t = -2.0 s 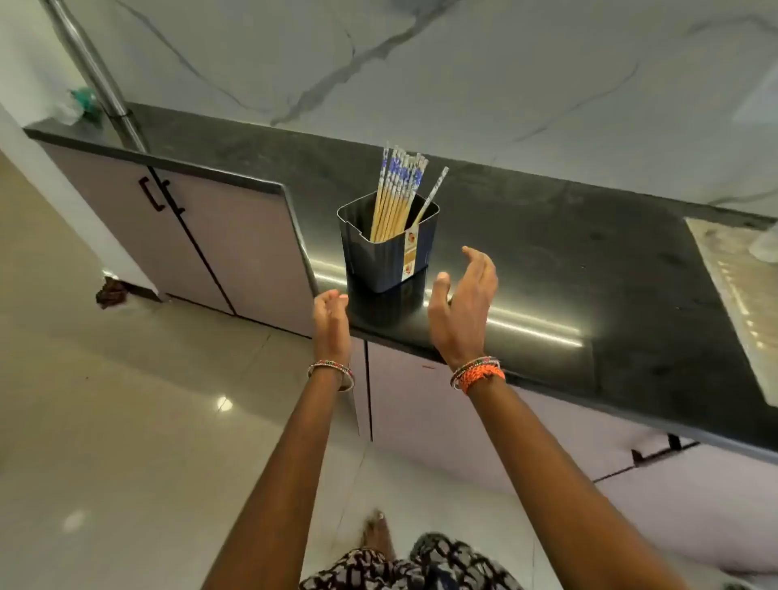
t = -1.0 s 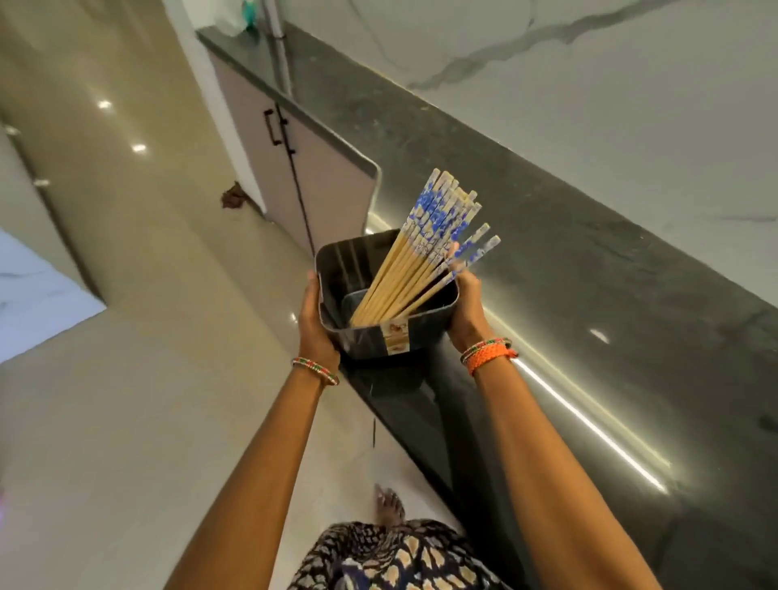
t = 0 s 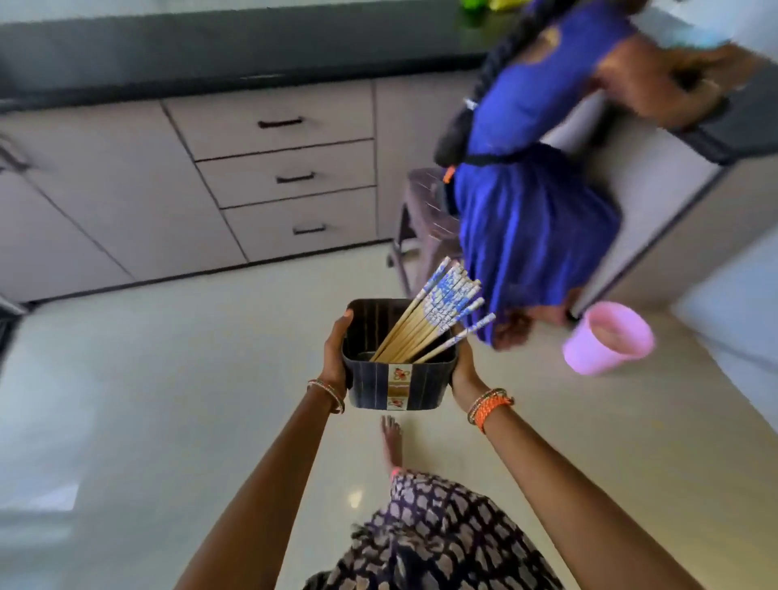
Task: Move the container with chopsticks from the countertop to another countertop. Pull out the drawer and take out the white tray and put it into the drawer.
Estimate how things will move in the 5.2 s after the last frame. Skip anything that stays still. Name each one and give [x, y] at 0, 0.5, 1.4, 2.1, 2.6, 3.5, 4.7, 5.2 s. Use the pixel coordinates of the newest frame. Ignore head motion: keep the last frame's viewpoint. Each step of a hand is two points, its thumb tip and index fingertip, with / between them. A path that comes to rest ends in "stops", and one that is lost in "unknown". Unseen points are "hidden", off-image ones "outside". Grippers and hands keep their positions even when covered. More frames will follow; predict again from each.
dark ribbed plastic container: [400, 360] [300, 156] [255, 23] [255, 32] stops
kitchen drawer with black handle: [275, 119] [275, 119] [275, 119] [275, 119] [275, 123] [272, 121] [281, 152] [281, 152]
white slotted plastic tray: hidden hidden hidden hidden hidden [268, 82] [284, 134] [282, 157]
left hand: [353, 314]/[377, 326] [252, 130]/[279, 138] [217, 2]/[233, 2] [257, 91]/[265, 96] [266, 125]/[269, 130] [264, 154]/[277, 153] [260, 153]/[261, 156] [262, 176]/[259, 180]
right hand: [448, 321]/[421, 324] [330, 124]/[308, 119] [282, 3]/outside [268, 78]/[261, 78] [285, 121]/[285, 125] [283, 152]/[286, 162] [316, 150]/[315, 156] [311, 168]/[312, 175]

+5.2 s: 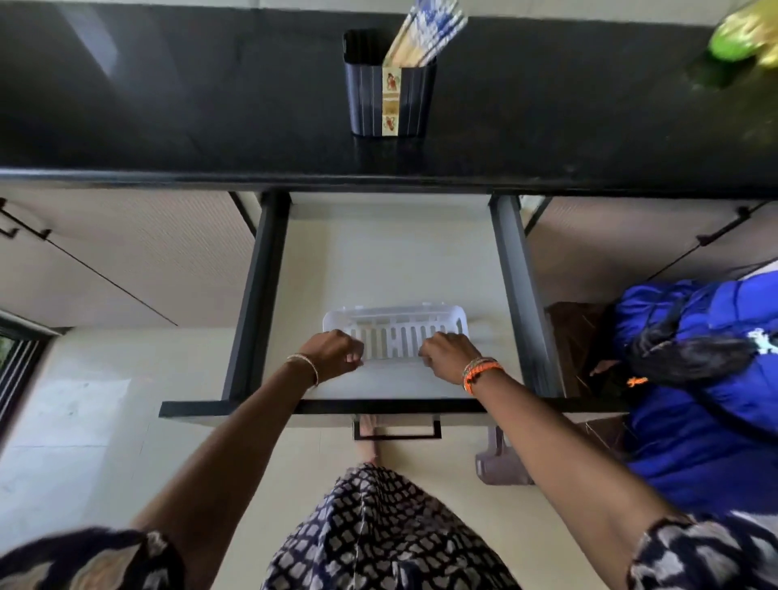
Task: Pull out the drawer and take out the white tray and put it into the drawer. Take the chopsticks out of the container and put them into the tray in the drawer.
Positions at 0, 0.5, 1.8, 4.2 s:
white slotted plastic tray: [395, 333] [393, 310] stops
blue-patterned wooden chopsticks: hidden hidden [485, 32] [388, 297]
left hand: [360, 362]/[353, 363] [356, 72]/[366, 69] [325, 144]/[340, 136] [326, 312]/[320, 310]
right hand: [437, 357]/[434, 363] [458, 71]/[449, 73] [548, 28]/[541, 41] [420, 297]/[419, 293]

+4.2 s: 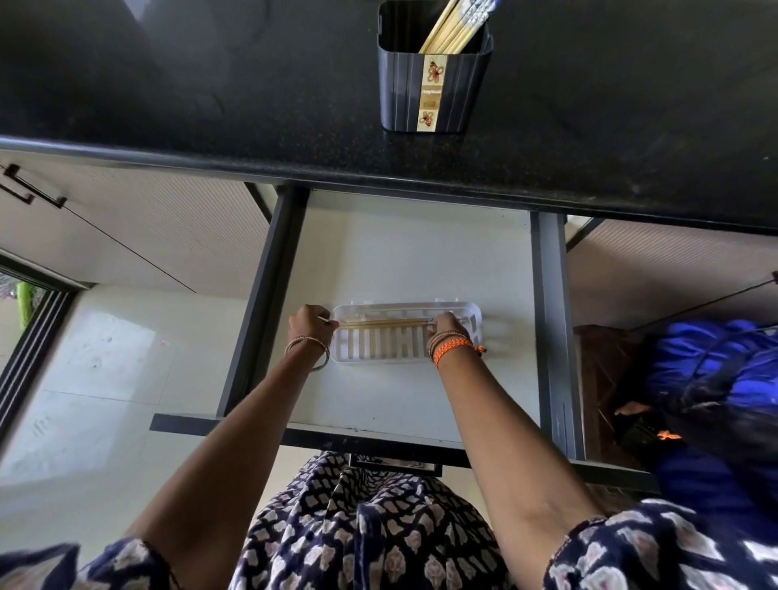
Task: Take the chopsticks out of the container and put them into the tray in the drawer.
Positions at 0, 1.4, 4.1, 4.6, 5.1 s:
blue-patterned wooden chopsticks: [401, 322] [399, 304] hidden hidden hidden
blue-patterned wooden chopsticks: hidden outside [397, 340] [392, 330] [397, 330]
left hand: [335, 323]/[329, 319] [394, 67]/[413, 37] [330, 326]/[333, 327] [329, 328]/[333, 329] [330, 323]/[332, 316]
right hand: [438, 318]/[437, 317] outside [451, 350]/[431, 352] [452, 363]/[438, 354] [449, 330]/[440, 326]

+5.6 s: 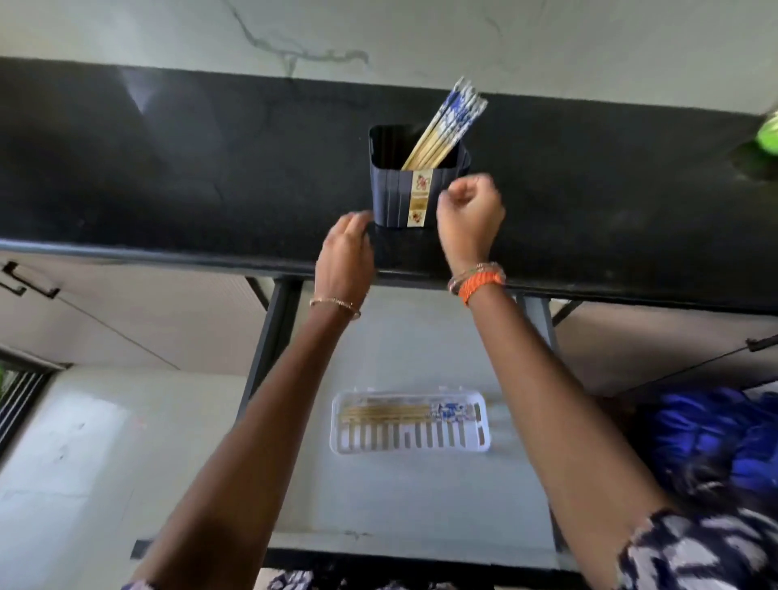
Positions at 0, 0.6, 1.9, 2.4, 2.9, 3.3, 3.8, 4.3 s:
blue-patterned wooden chopsticks: hidden [443, 145] hidden hidden [399, 418] [399, 415] hidden hidden
left hand: [357, 232]/[368, 211] [384, 172]/[392, 171] [325, 424]/[327, 418] [329, 421]/[334, 422] [325, 420]/[333, 414] [323, 421]/[332, 409] [369, 193]/[382, 170] [385, 168]/[390, 167]
right hand: [449, 197]/[448, 192] [449, 123]/[452, 139] unknown

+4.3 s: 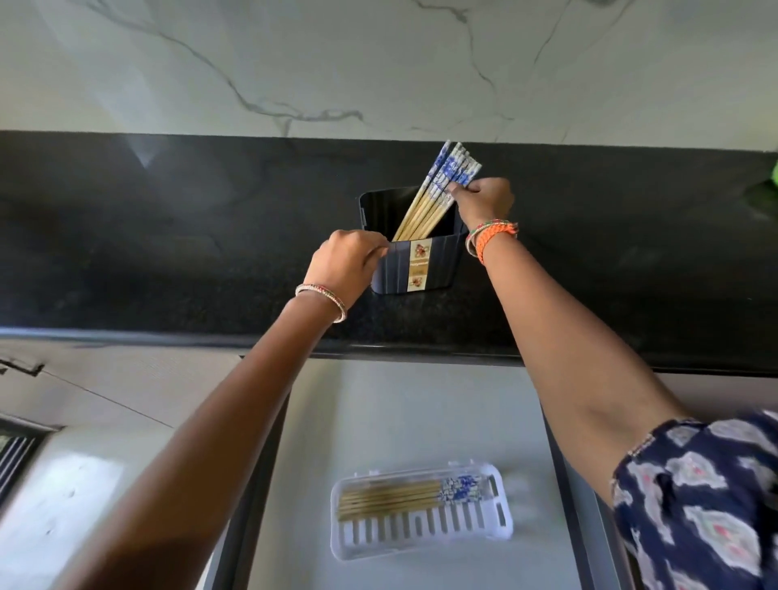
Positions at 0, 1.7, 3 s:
blue-patterned wooden chopsticks: [441, 212] [410, 543] [415, 522]
left hand: [380, 244]/[385, 241] [321, 527]/[331, 525] [379, 246]/[385, 237]
right hand: [450, 188]/[459, 203] [457, 525]/[451, 500] [452, 178]/[464, 197]

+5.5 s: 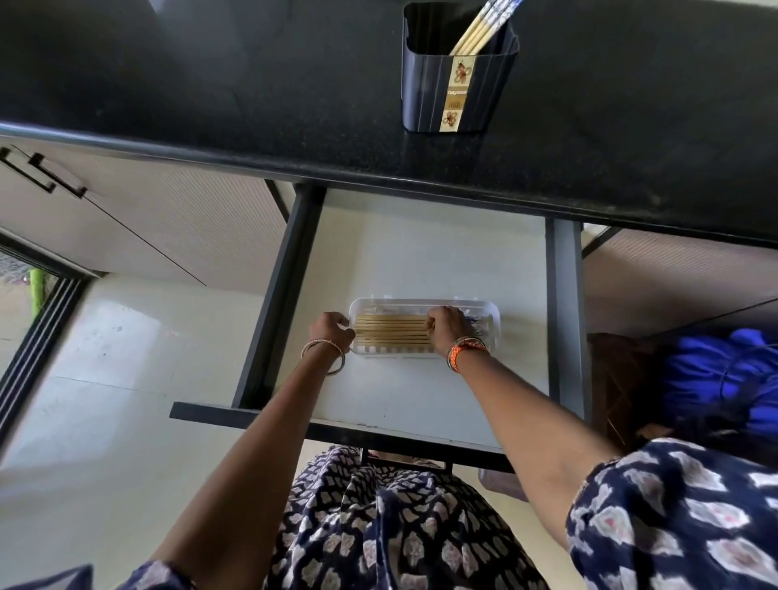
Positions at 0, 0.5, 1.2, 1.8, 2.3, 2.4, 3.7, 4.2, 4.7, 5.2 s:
blue-patterned wooden chopsticks: hidden hidden [489, 32] outside [478, 264] [461, 303] [414, 349] hidden hidden hidden
blue-patterned wooden chopsticks: hidden hidden hidden hidden hidden hidden hidden hidden [484, 34] outside
left hand: [345, 336]/[349, 328] [349, 320]/[349, 310] [416, 40]/[417, 47] [410, 37]/[418, 12] [348, 278]/[356, 266] [348, 311]/[346, 303] [360, 340]/[353, 334] [396, 107]/[413, 93] [407, 57]/[417, 49] [413, 42]/[425, 33]
right hand: [440, 330]/[427, 333] [443, 317]/[427, 318] outside/[516, 18] outside [535, 244]/[534, 255] [503, 285]/[503, 296] [435, 337]/[428, 339] [491, 108]/[475, 108] outside outside

